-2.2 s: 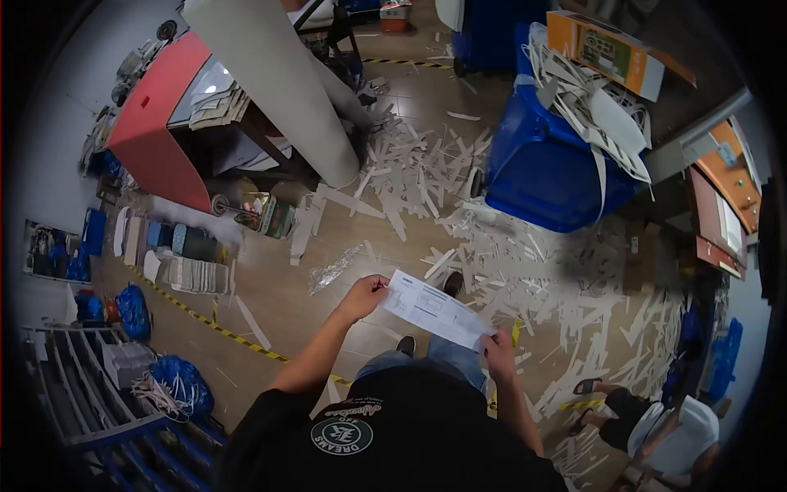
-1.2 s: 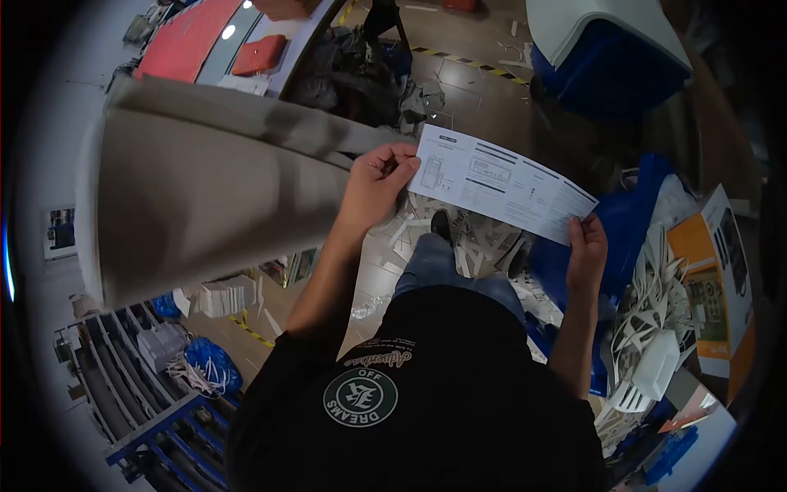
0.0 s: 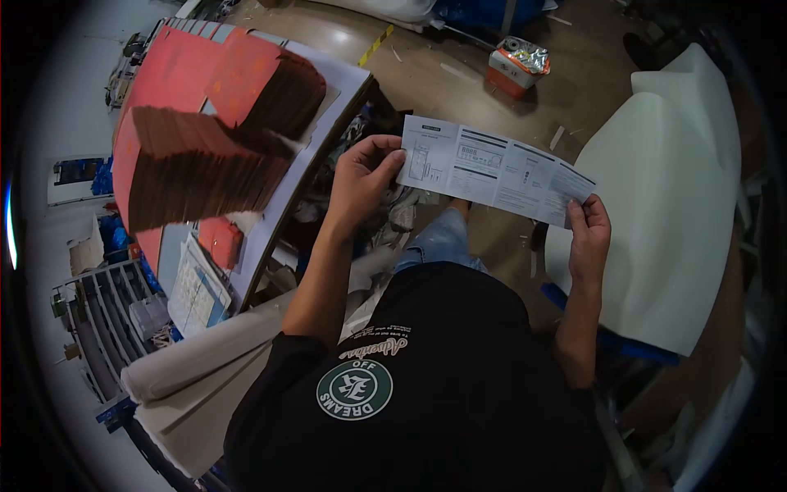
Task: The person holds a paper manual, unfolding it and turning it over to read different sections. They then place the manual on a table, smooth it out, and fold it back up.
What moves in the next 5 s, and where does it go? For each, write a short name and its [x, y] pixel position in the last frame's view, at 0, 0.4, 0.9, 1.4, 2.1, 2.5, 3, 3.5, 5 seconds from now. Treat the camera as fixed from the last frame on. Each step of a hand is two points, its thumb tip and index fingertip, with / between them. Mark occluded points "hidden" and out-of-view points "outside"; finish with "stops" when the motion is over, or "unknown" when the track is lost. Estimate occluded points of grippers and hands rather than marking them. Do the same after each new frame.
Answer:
white printed paper manual: [498, 171] [511, 6] outside outside outside outside outside outside [211, 55]
left hand: [401, 154]/[405, 146] outside outside outside [216, 6]/[215, 6] [195, 7]/[194, 4] outside outside [217, 70]/[221, 74]
right hand: [575, 200]/[571, 193] [582, 32]/[578, 32] outside outside outside outside outside [183, 1]/[181, 11] [202, 44]/[204, 46]

